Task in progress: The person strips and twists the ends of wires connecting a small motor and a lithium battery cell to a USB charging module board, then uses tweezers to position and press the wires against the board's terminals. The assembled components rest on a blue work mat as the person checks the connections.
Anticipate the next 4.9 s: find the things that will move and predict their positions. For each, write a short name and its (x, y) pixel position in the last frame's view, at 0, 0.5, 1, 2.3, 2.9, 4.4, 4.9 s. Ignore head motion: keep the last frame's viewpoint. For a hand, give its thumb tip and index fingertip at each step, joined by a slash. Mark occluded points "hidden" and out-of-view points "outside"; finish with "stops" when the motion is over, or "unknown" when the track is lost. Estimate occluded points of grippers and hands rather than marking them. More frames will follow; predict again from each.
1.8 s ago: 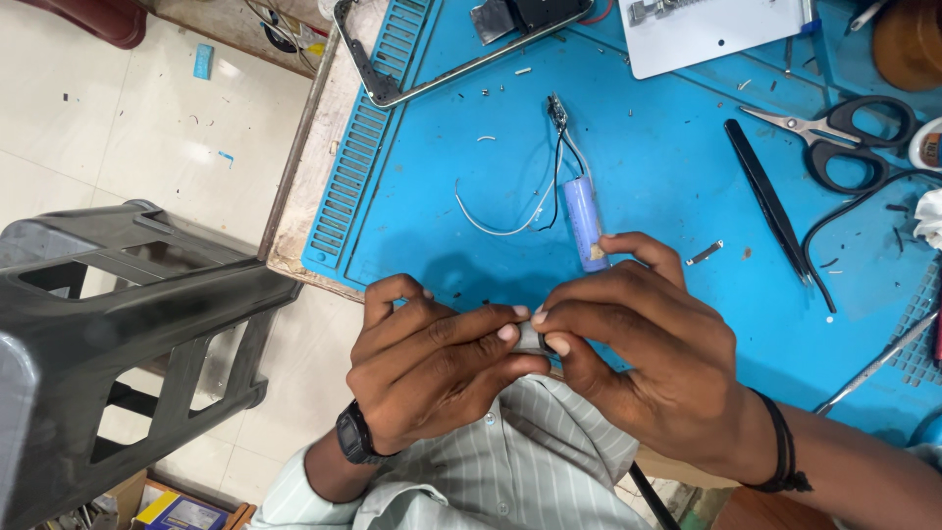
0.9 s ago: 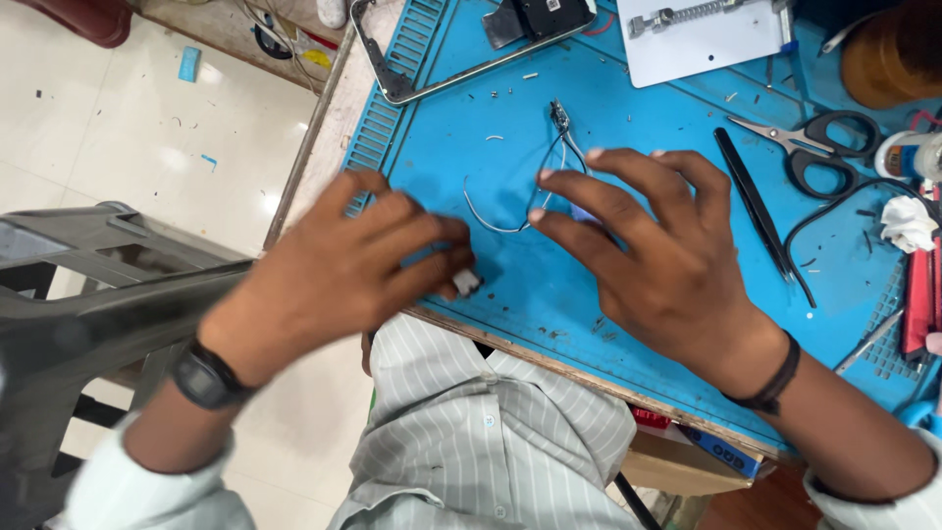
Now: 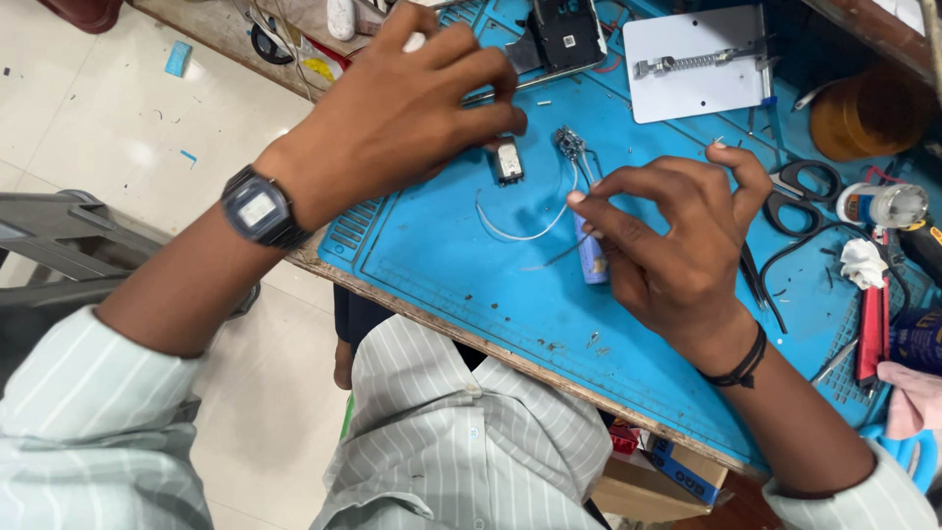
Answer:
purple battery wired to charging board: (590, 243) (586, 230) (581, 230) (575, 227) (573, 223) (574, 233) (575, 232)
left hand: (482, 140)/(497, 132) (518, 272)/(511, 232) (515, 256)/(516, 242) (492, 260)/(507, 241) (491, 259)/(503, 237) stops
right hand: (608, 221)/(572, 204) (592, 183)/(601, 185) (609, 187)/(631, 184) (578, 216)/(591, 222) (576, 217)/(584, 223) (585, 257)/(629, 260) (565, 256)/(604, 260)

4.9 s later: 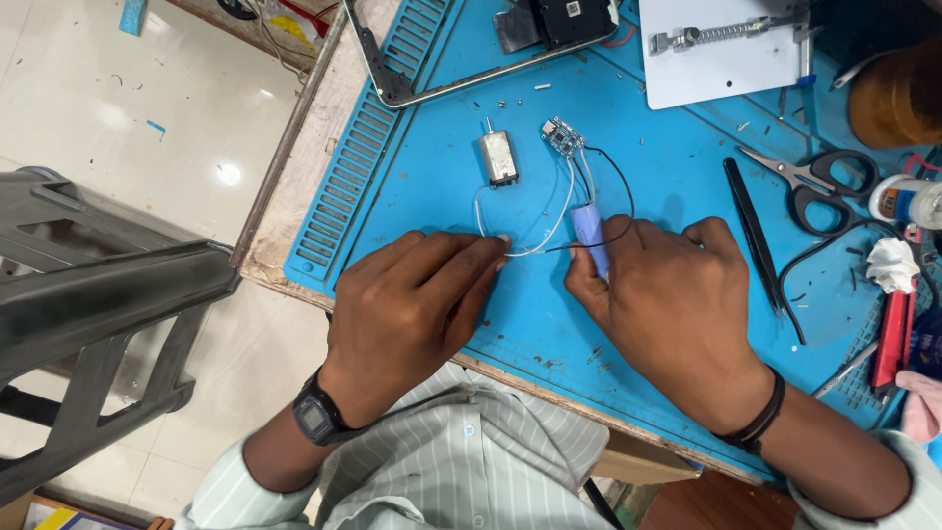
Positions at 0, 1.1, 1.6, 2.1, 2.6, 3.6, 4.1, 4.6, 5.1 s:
right hand: (575, 252)/(618, 257) (563, 291)/(634, 273) (626, 333)/(588, 196) (598, 290)/(619, 231) (611, 210)/(627, 211) (556, 206)/(584, 208) (544, 203)/(570, 200) (556, 198)/(582, 202) (567, 197)/(590, 201)

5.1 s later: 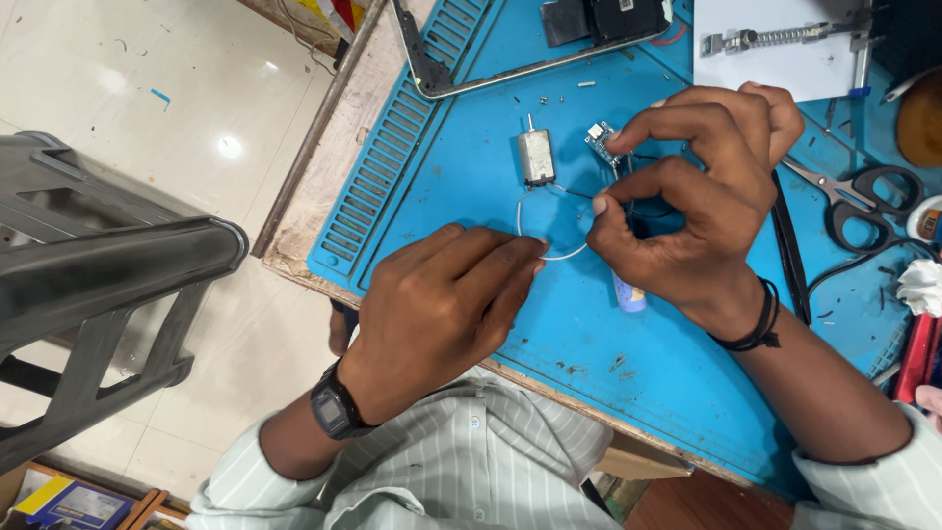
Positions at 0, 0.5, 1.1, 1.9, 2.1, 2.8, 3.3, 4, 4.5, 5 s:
left hand: (529, 269)/(537, 244) (524, 272)/(536, 245) (523, 272)/(530, 247) (532, 282)/(543, 257) (531, 281)/(543, 255) (530, 274)/(548, 245) (531, 274)/(550, 245) (536, 267)/(555, 237) stops
right hand: (603, 199)/(627, 206) (603, 201)/(629, 208) (600, 222)/(627, 220) (576, 214)/(600, 217) stops

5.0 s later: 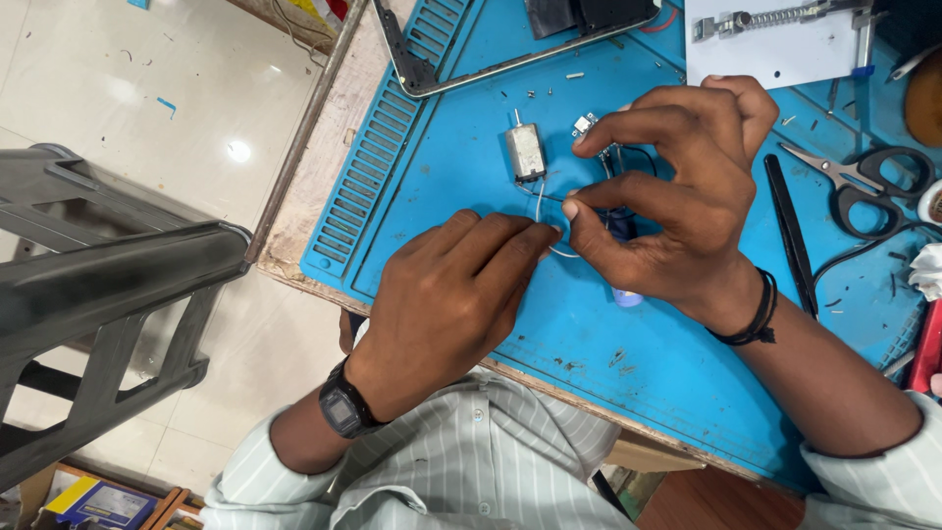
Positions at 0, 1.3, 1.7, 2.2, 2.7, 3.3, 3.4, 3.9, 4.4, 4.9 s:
purple battery wired to charging board: (620, 230) (621, 230) (620, 232) (619, 230) (618, 228) (616, 228) (615, 229) (615, 274) (608, 245) (606, 239)
left hand: (527, 260)/(548, 227) (529, 260)/(547, 226) (529, 262)/(548, 229) (528, 263)/(545, 230) (527, 265)/(544, 233) (527, 264)/(543, 234) (526, 266)/(543, 236) (525, 267)/(533, 244) (523, 255)/(502, 259) (548, 283)/(524, 238)
right hand: (568, 204)/(593, 209) (566, 204)/(592, 209) (568, 205)/(591, 210) (571, 205)/(593, 211) (569, 205)/(594, 213) (565, 202)/(590, 210) (566, 203)/(591, 211) (587, 185)/(617, 195) (678, 105)/(685, 95) (696, 78)/(707, 71)

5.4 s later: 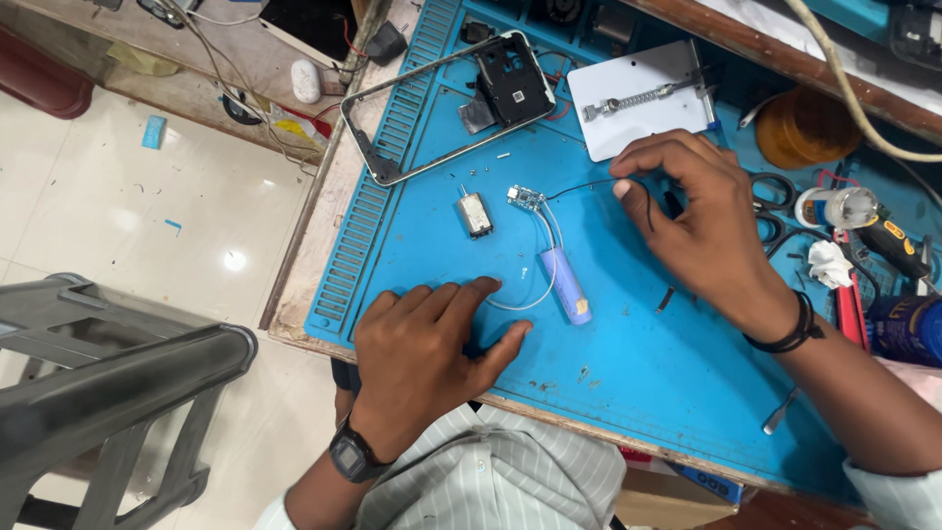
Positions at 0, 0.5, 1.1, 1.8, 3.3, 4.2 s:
purple battery wired to charging board: (561, 274) (560, 268) (555, 280) (558, 281) (543, 258) (546, 263)
left hand: (522, 322)/(493, 288) (522, 326)/(491, 287) (511, 335)/(482, 303) (475, 264)/(489, 218) (530, 223)/(536, 189) (531, 230)/(537, 194)
right hand: (618, 186)/(622, 170) (630, 188)/(628, 175) (599, 286)/(605, 196) (611, 216)/(603, 194) (562, 237)/(567, 220) (558, 242)/(570, 234)

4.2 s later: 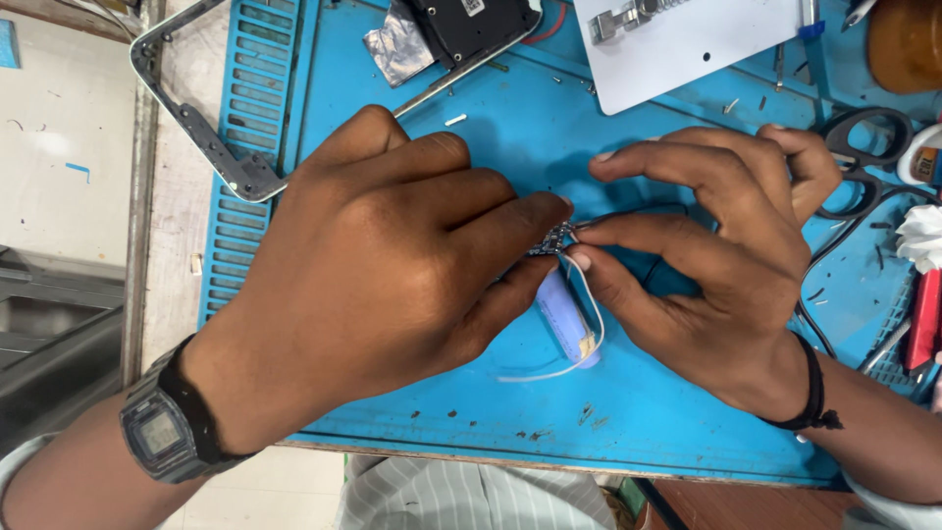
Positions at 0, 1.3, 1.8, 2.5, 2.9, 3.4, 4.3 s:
left hand: (540, 268)/(549, 215) (527, 283)/(548, 225) stops
right hand: (572, 250)/(591, 241) (599, 250)/(609, 242) (597, 256)/(611, 248) (579, 265)/(610, 242) (597, 253)/(611, 240) (591, 263)/(617, 248) (618, 225)/(627, 228)

